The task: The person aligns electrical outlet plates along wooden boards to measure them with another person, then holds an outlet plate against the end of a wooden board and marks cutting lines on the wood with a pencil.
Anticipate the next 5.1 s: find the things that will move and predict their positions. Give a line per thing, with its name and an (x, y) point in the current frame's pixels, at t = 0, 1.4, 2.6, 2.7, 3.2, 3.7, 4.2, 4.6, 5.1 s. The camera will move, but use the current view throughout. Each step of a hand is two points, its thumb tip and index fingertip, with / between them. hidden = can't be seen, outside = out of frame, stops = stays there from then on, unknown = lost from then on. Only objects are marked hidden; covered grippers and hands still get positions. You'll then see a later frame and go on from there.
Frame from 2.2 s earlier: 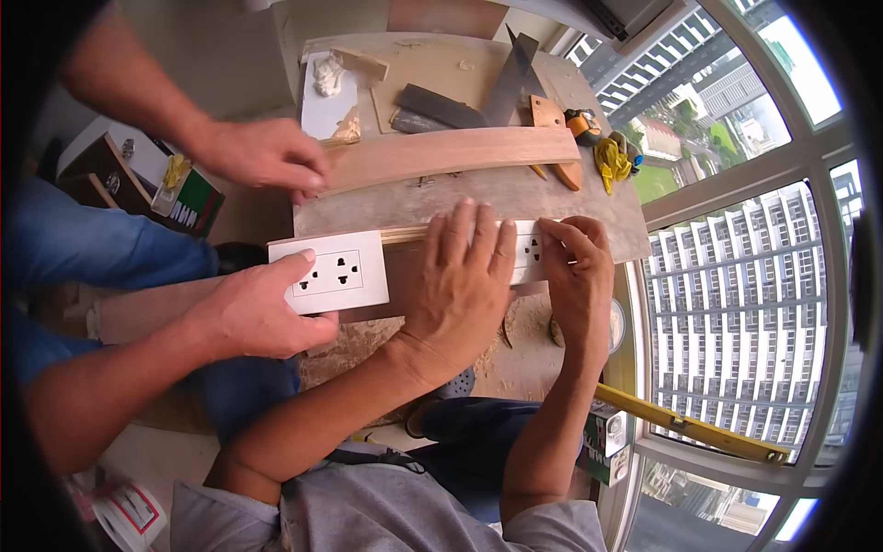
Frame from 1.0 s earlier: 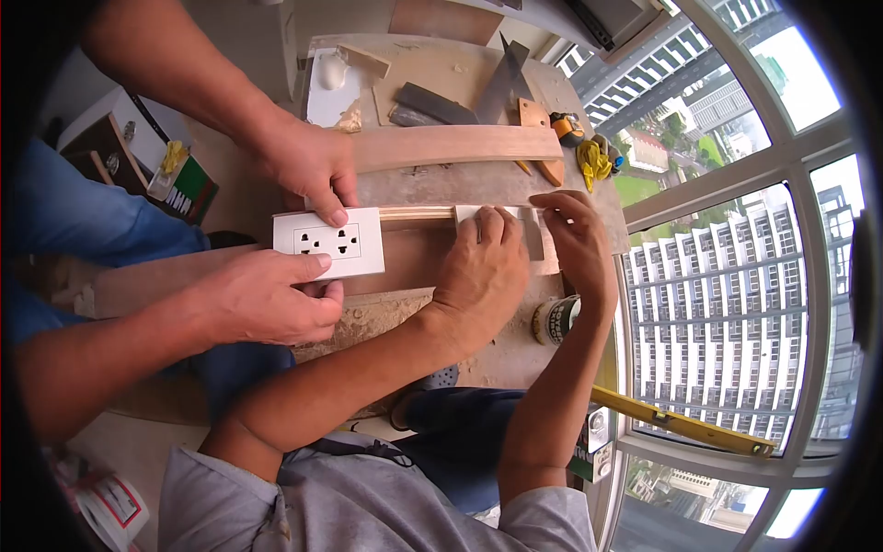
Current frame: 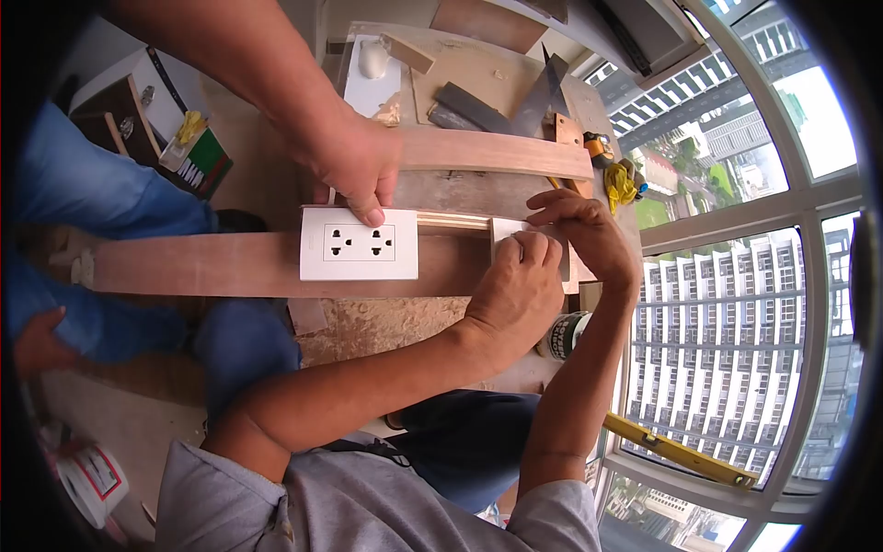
white electrical outlet plate: (521, 240) (526, 244) (557, 255) (556, 254) (563, 247) (532, 247) (529, 246) (601, 241) (626, 249)
left hand: (537, 274)/(532, 253) (532, 281)/(528, 258) (538, 270)/(539, 253) (537, 270)/(539, 253) (540, 270)/(537, 255) (543, 300)/(562, 267) (419, 404)/(433, 376) (395, 392)/(411, 372) (384, 371)/(387, 347)
right hand: (554, 225)/(532, 216) (540, 208)/(543, 212) (581, 258)/(568, 253) (573, 254)/(562, 250) (566, 242)/(560, 242) (568, 242)/(562, 242) (566, 245)/(557, 246) (630, 253)/(621, 250) (650, 273)/(642, 266)

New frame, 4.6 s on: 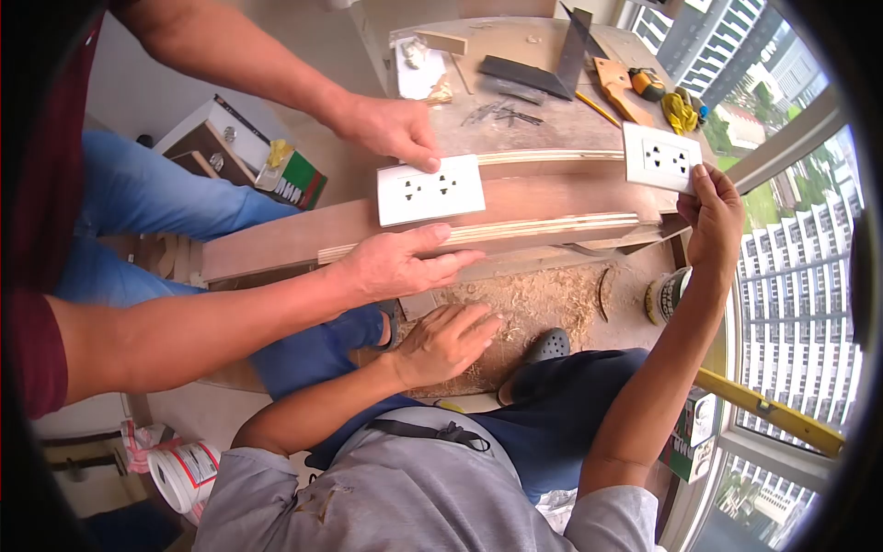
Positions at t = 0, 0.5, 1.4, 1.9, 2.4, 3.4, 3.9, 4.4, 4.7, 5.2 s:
white electrical outlet plate: (662, 159) (691, 162) (678, 150) (676, 135) (676, 138) (662, 133) (621, 131) (612, 129) (627, 128) (625, 132)
long flat wooden board: (435, 225) (435, 225) (427, 210) (432, 194) (424, 191) (406, 185) stops
left hand: (485, 341)/(497, 316) (473, 319)/(473, 294) (294, 247)/(333, 227) (304, 216)/(340, 198) (300, 223)/(336, 209) (389, 289)/(376, 271) (412, 315)/(402, 299) (368, 269)/(344, 244) (372, 246)/(349, 206) (392, 240)/(366, 196)
right hand: (693, 163)/(686, 164) (721, 182)/(713, 180) (698, 180)/(694, 172) (693, 161)/(690, 157) (686, 162)/(685, 159) (695, 151)/(691, 149) (663, 138)/(657, 136) (652, 131)/(647, 128) (667, 133)/(661, 130) (664, 137)/(657, 133)

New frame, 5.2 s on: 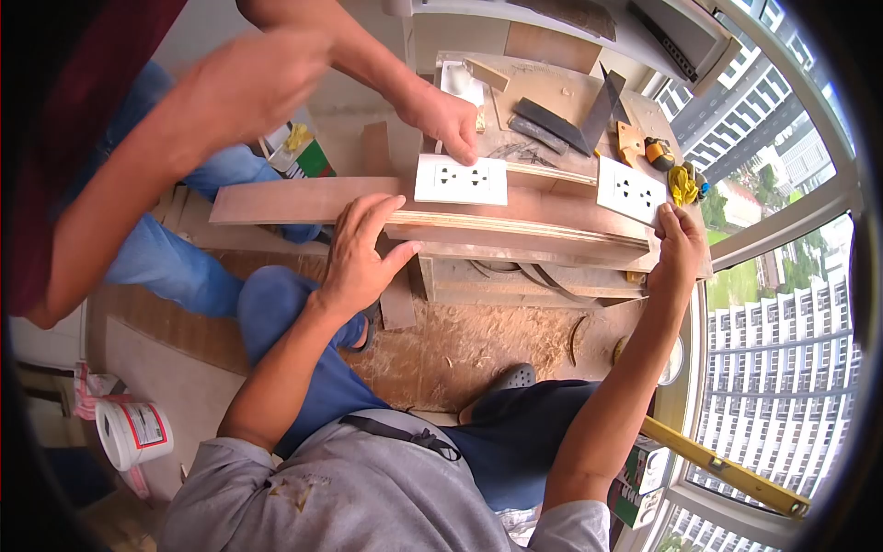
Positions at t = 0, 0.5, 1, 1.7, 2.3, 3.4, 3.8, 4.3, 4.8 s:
white electrical outlet plate: (632, 192) (639, 188) (668, 208) (676, 234) (682, 231) (694, 211) (693, 209) (687, 204) (685, 202)
left hand: (410, 242)/(399, 195) (405, 240)/(393, 195) (398, 238)/(386, 198) (396, 236)/(384, 201) (393, 253)/(383, 233) (390, 249)/(384, 232) (385, 249)/(374, 226) (380, 240)/(372, 226) (382, 240)/(374, 222)
right hand: (666, 202)/(660, 198) (669, 202)/(663, 199) (693, 225)/(689, 223) (707, 246)/(705, 245) (710, 241)/(708, 240) (718, 240)/(712, 236) (715, 239)/(712, 235) (711, 234)/(706, 228) (709, 231)/(706, 228)

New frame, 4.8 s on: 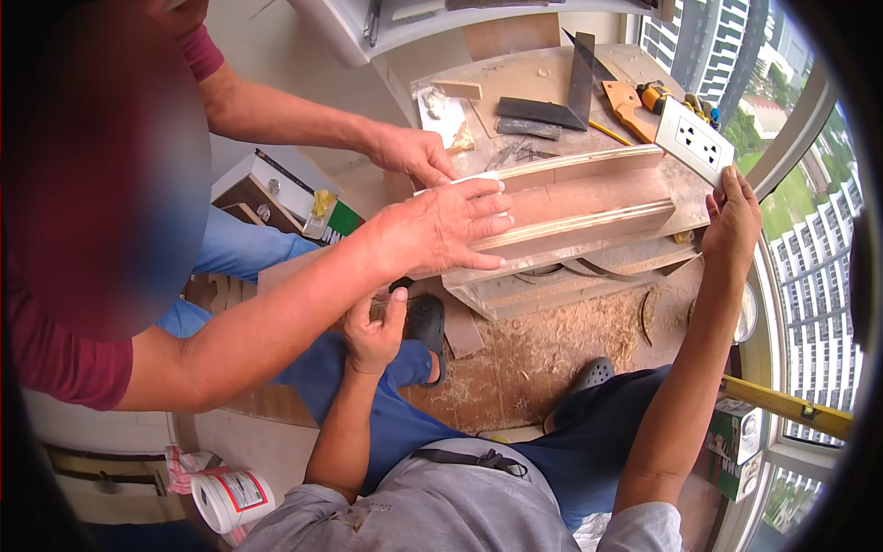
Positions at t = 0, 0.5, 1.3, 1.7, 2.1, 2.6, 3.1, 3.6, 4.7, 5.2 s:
left hand: (400, 288)/(387, 274) (399, 285)/(390, 275) (394, 283)/(386, 269) (390, 281)/(384, 270) (393, 279)/(387, 276) (393, 288)/(386, 275) (390, 286)/(382, 275) (382, 281)/(366, 267) (436, 355)/(429, 302) (457, 348)/(454, 295)

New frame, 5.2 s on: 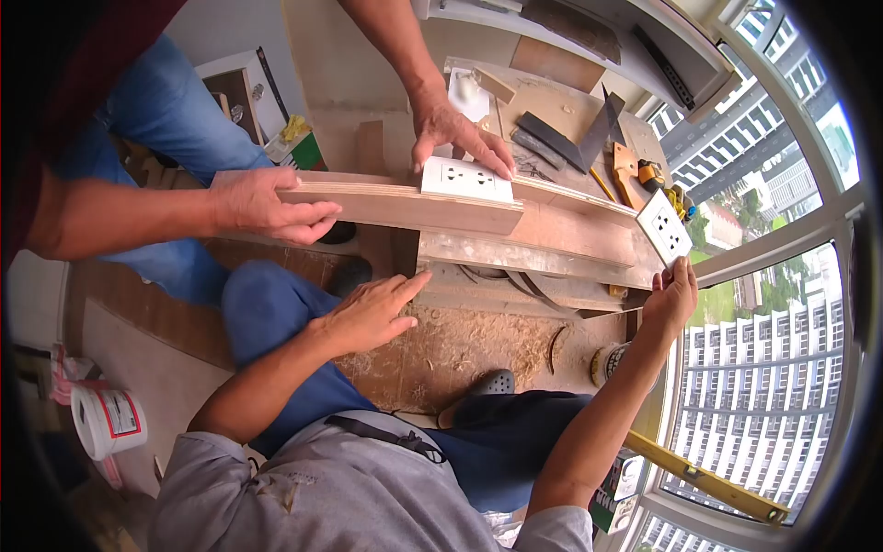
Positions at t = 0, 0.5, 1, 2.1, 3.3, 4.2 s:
left hand: (411, 319)/(427, 267) (416, 310)/(430, 276) (415, 299)/(421, 275) (421, 320)/(430, 297) stops

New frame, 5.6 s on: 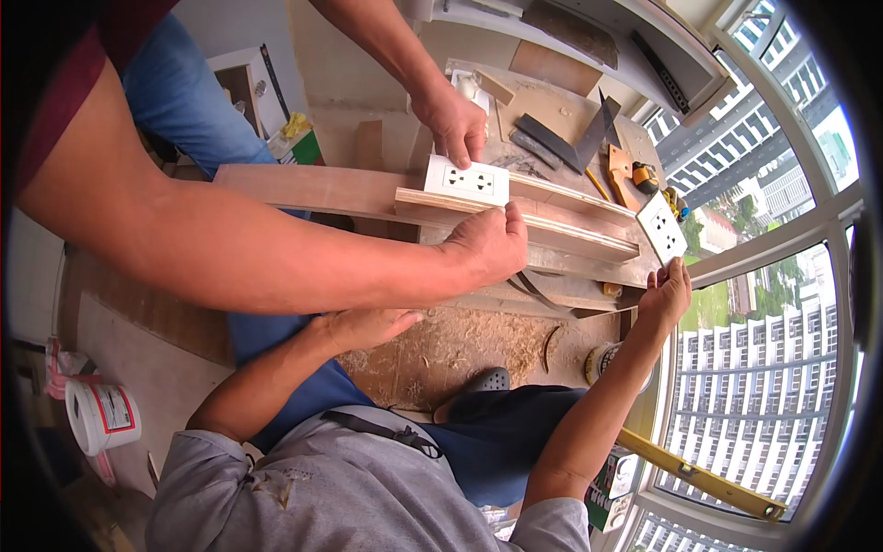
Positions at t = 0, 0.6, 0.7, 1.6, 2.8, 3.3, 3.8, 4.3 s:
left hand: (418, 316)/(429, 294) (418, 316)/(426, 294) (417, 315)/(426, 292) (416, 316)/(425, 293) (418, 315)/(426, 294) (417, 316)/(426, 295) (333, 213)/(341, 223) (329, 211)/(328, 213)

